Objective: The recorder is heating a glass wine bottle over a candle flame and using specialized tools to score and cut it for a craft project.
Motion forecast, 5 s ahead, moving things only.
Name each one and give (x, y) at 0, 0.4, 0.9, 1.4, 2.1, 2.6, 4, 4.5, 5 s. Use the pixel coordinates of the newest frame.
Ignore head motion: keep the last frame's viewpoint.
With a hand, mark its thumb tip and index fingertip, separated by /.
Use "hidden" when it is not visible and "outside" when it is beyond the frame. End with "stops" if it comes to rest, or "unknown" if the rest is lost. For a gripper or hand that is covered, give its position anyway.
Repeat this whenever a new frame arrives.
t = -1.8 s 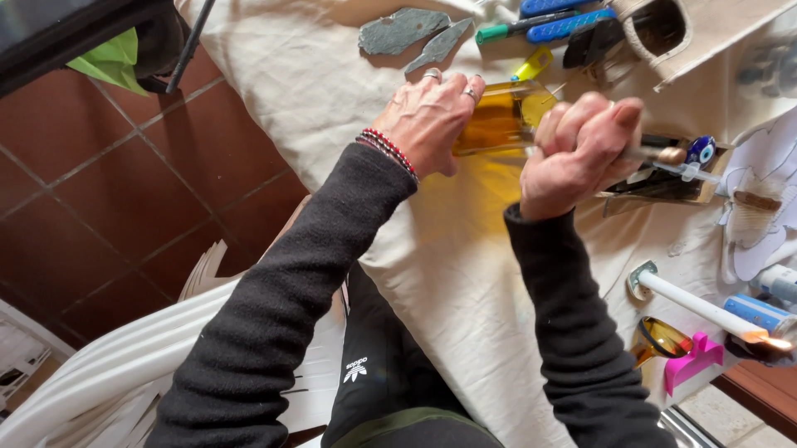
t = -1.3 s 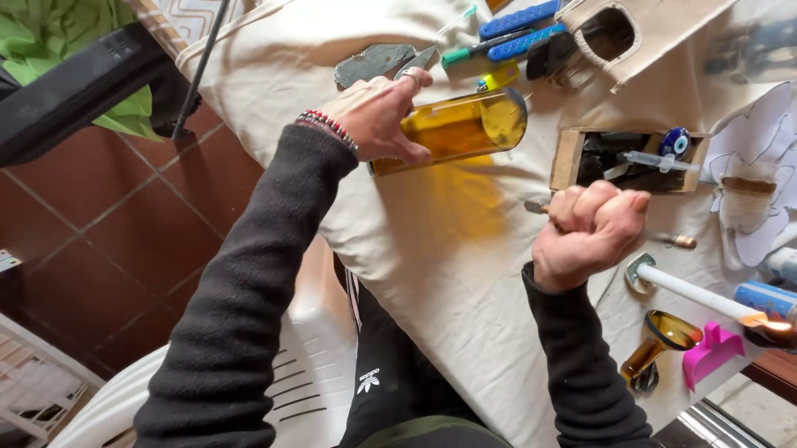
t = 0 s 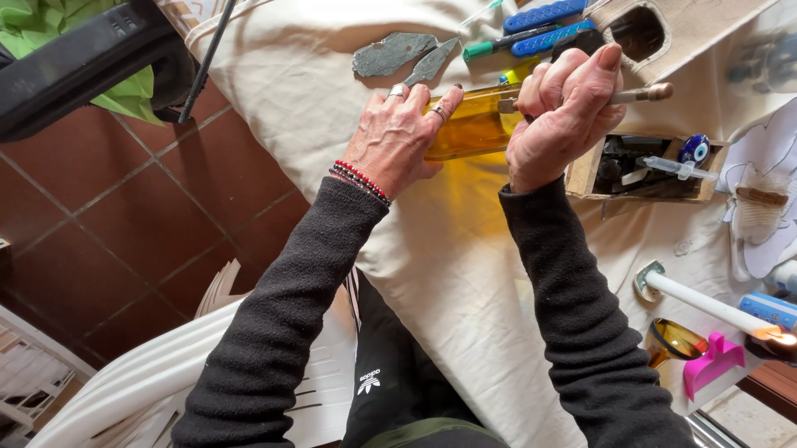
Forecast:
amber glass bottle body: (471, 123) (472, 124) (479, 133) (487, 142) (463, 130) (475, 132) stops
metal pen-style glass cutter: (598, 98) (595, 100) (575, 184) (558, 289) (648, 224) (617, 89) (584, 90) (585, 116) (585, 125)
left hand: (436, 167)/(456, 88) (438, 166)/(459, 86) (441, 175)/(461, 97) (460, 193)/(466, 109) (446, 169)/(435, 102) (444, 177)/(456, 116) (445, 170)/(457, 107) (445, 169)/(454, 102) (445, 170)/(453, 101)
right hand: (615, 58)/(572, 107) (611, 59)/(568, 109) (578, 139)/(552, 168) (540, 270)/(552, 293) (695, 205)/(634, 226) (655, 46)/(599, 101) (598, 45)/(564, 93) (605, 74)/(566, 120) (608, 84)/(565, 132)

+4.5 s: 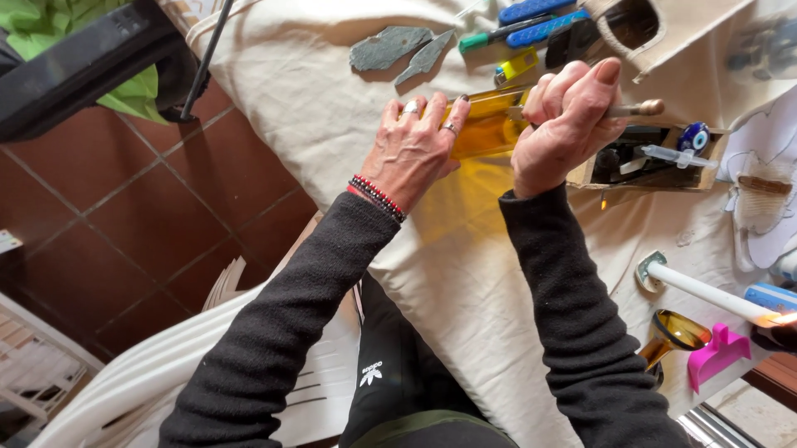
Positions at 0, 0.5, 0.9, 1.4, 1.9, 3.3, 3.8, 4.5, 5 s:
amber glass bottle body: (478, 126) (479, 123) (484, 110) (467, 106) (474, 137) (473, 132) (478, 126) (464, 114) (469, 122)
metal pen-style glass cutter: (592, 111) (592, 119) (579, 161) (655, 202) (637, 125) (609, 101) (601, 126) (648, 189) (672, 112)
left hand: (453, 163)/(463, 97) (454, 164)/(462, 96) (464, 149)/(464, 80) (444, 138)/(454, 83) (429, 147)/(462, 110) (435, 159)/(467, 103) (439, 160)/(466, 93) (436, 161)/(446, 86) (426, 173)/(444, 89)
right hand: (612, 69)/(573, 115) (615, 79)/(572, 127) (582, 125)/(562, 136) (708, 177)/(648, 204) (686, 81)/(631, 124) (626, 56)/(592, 105) (619, 84)/(585, 125) (695, 159)/(638, 191) (734, 66)/(661, 119)

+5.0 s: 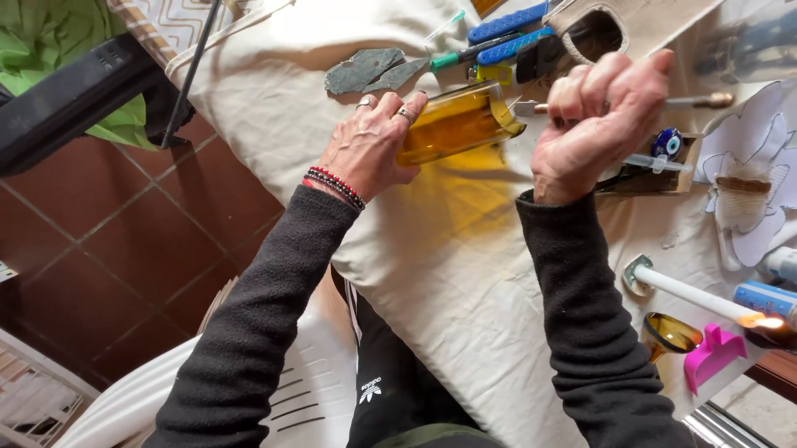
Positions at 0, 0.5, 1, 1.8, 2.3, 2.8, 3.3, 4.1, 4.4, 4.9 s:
amber glass bottle body: (448, 126) (446, 127) (444, 129) (448, 128) (454, 123) (493, 115) (582, 134) (627, 305) (646, 310) (688, 249)
metal pen-style glass cutter: (625, 105) (565, 70) (557, 72) (546, 143) (557, 264) (516, 208) (507, 215) (522, 224) stops
left hand: (412, 175)/(423, 97) (411, 175)/(423, 99) (411, 176)/(424, 101) (416, 170)/(423, 97) (416, 166)/(425, 123) (454, 163)/(456, 100) (537, 182)/(547, 133) (595, 357)/(602, 302) (590, 341)/(632, 278) (629, 225)/(712, 211)
right hand: (672, 61)/(617, 112) (569, 30)/(545, 80) (563, 32)/(542, 82) (550, 117)/(530, 143) (553, 244)/(546, 273) (509, 208)/(520, 213) (500, 225)/(522, 207) (552, 356)/(593, 353) (529, 336)/(572, 325) (486, 318)/(515, 316)

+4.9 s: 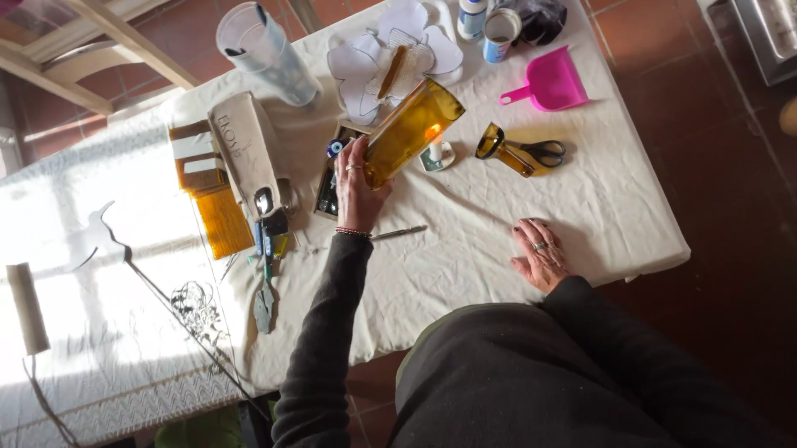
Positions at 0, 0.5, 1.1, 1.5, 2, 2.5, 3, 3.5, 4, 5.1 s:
amber glass bottle body: (408, 131) (408, 127) (410, 127) (412, 127) (410, 130) (411, 130) (415, 122) (405, 111) (432, 121) (442, 143)
left hand: (385, 178)/(360, 138) (385, 171)/(365, 124) (380, 171)/(364, 121) (381, 172)/(366, 121) (382, 175)/(363, 124) (380, 175)/(362, 123) (393, 172)/(367, 128) (396, 149)/(368, 102) (402, 149)/(388, 107) (451, 201)/(404, 162)
right hand: (511, 259)/(515, 231) (517, 262)/(517, 233) (517, 261)/(518, 233) (516, 263)/(517, 235) (520, 262)/(519, 235) (521, 262)/(520, 235) (526, 264)/(524, 239) (354, 322)/(334, 311) (318, 308)/(305, 297) (298, 272)/(305, 271)

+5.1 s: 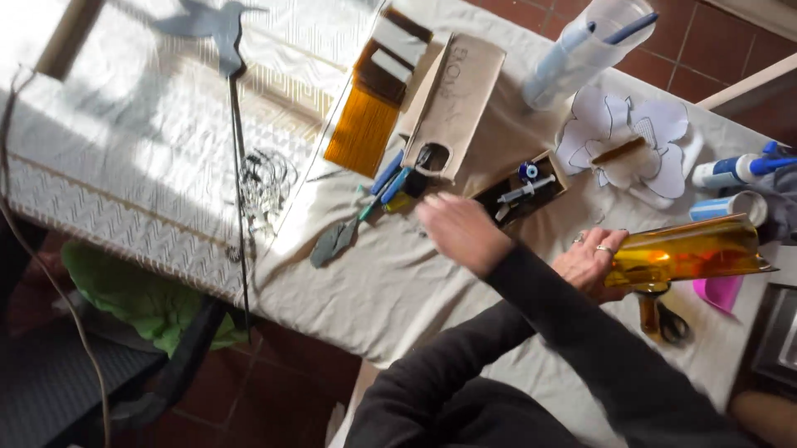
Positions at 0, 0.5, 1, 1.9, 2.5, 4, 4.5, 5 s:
amber glass bottle body: (682, 253) (727, 235) (672, 266) (662, 262) (656, 263) (662, 247) (647, 243) (645, 228)
beige canvas tool bag: (453, 106) (449, 77) (447, 75) (440, 81) (446, 94) (470, 90) stops
left hand: (623, 291)/(627, 232) (621, 291)/(624, 259) (624, 305)/(620, 242) (614, 303)/(613, 241) (610, 296)/(616, 236) (592, 272)/(617, 215) (585, 261)/(617, 214) (590, 255)/(612, 205)
right hand: (432, 221)/(439, 226) (455, 128)/(433, 110) (475, 81)/(458, 80) (474, 59)/(478, 59) (467, 102)/(475, 98) (454, 169)/(449, 163) (402, 159)/(405, 160) (450, 180)/(436, 186)

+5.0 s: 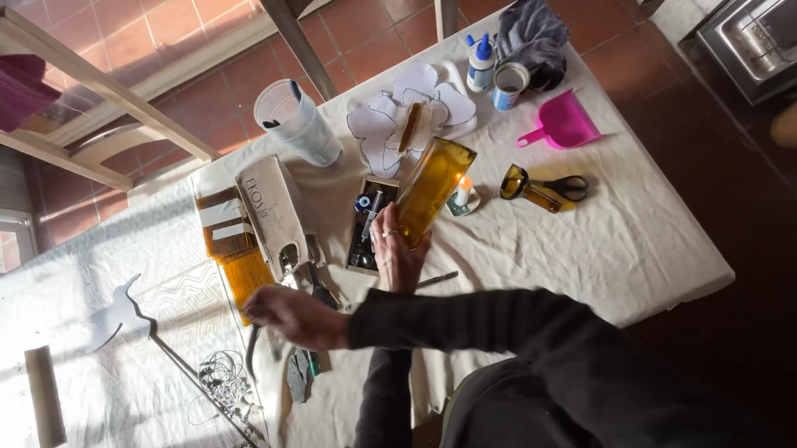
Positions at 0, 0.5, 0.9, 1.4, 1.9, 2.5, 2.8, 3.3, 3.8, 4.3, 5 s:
amber glass bottle body: (431, 189) (426, 180) (419, 158) (436, 162) (457, 192) (460, 192) (456, 193) (460, 192) (459, 178) (461, 168) (455, 171)
small blue-handled pliers: (254, 342) (611, 383) (567, 304) (572, 208) (580, 159) (523, 151) (522, 151) (516, 159) (524, 150) (523, 139) (512, 140)
small white tube: hidden (621, 429) (582, 348) (504, 270) stops
left hand: (426, 235)/(390, 203) (411, 225)/(382, 189) (415, 206)/(381, 173) (423, 213)/(391, 177) (427, 238)/(423, 194) (421, 232)/(426, 193) (420, 235)/(422, 192) (424, 231)/(423, 189) (430, 221)/(417, 172) (444, 214)/(420, 164) (433, 209)/(420, 167)
right hand: (253, 311)/(259, 317) (608, 353)/(571, 350) (565, 304)/(532, 290) (589, 199)/(573, 200) (598, 173)/(579, 154) (538, 164)/(519, 147) (540, 167)/(518, 145) (536, 170)/(516, 153) (532, 163)/(530, 155) (532, 152)/(527, 144) (536, 146)/(530, 133)

